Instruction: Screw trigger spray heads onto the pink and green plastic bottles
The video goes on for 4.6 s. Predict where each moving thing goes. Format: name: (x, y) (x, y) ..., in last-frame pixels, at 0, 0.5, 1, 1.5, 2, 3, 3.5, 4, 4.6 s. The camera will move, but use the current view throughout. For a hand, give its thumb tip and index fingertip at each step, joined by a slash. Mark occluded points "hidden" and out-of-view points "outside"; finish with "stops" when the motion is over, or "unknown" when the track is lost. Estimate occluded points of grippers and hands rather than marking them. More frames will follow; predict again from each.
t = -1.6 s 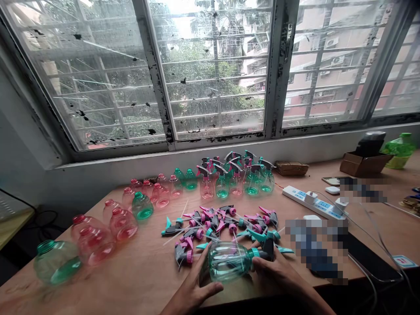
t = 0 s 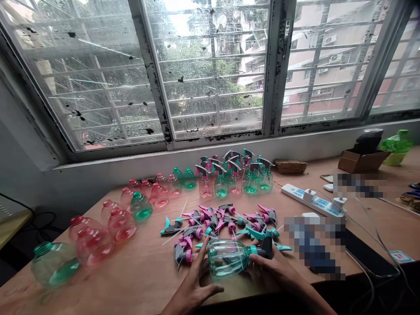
left hand: (224, 289)/(208, 236) (221, 286)/(209, 237) (220, 284)/(210, 239) (220, 285)/(209, 240) (222, 286)/(211, 240) (221, 283)/(211, 239) stops

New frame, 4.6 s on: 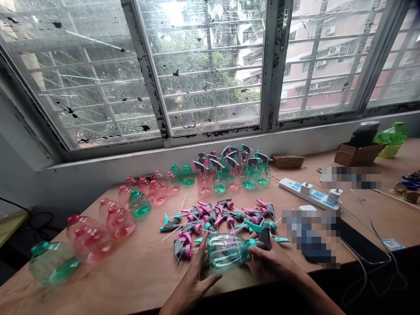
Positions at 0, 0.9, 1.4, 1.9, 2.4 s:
right hand: (249, 247)/(250, 242) (251, 247)/(253, 242) (250, 248)/(253, 245) (251, 247)/(254, 252) (252, 249)/(253, 245)

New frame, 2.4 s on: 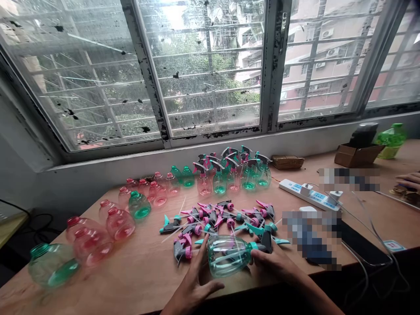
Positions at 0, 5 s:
green plastic bottle: (228, 255) (268, 185)
teal and gray spray head: (264, 243) (271, 166)
pink plastic bottle: (157, 194) (222, 229)
left hand: (221, 283)/(208, 236) (186, 260)/(185, 235)
right hand: (252, 251)/(254, 247) (244, 244)/(248, 222)

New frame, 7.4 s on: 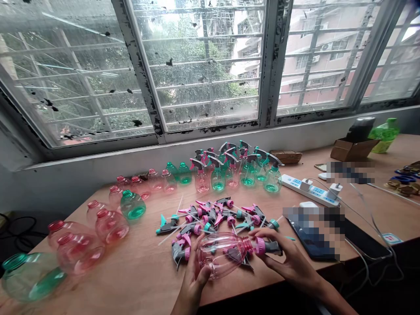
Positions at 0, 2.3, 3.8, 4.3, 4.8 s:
pink and gray spray head: (269, 247) (263, 256) (264, 253) (264, 252) (265, 249)
right hand: (260, 253)/(254, 239) (256, 249)/(254, 244) (255, 248)/(254, 244) (254, 248)/(254, 245) (254, 251)/(252, 243)

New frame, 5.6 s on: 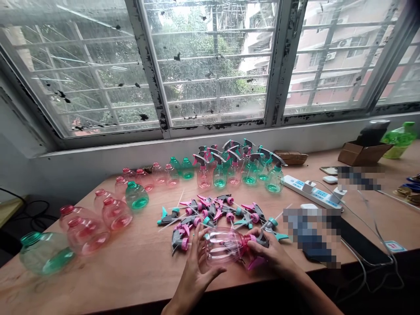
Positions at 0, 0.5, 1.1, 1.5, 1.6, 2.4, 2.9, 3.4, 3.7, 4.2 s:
left hand: (223, 265)/(202, 224) (222, 266)/(204, 225) (218, 267)/(203, 224) (220, 268)/(202, 225) (220, 270)/(205, 226) (215, 264)/(203, 226) (218, 276)/(205, 230) (216, 279)/(207, 228) (218, 283)/(205, 227) (215, 283)/(206, 228)

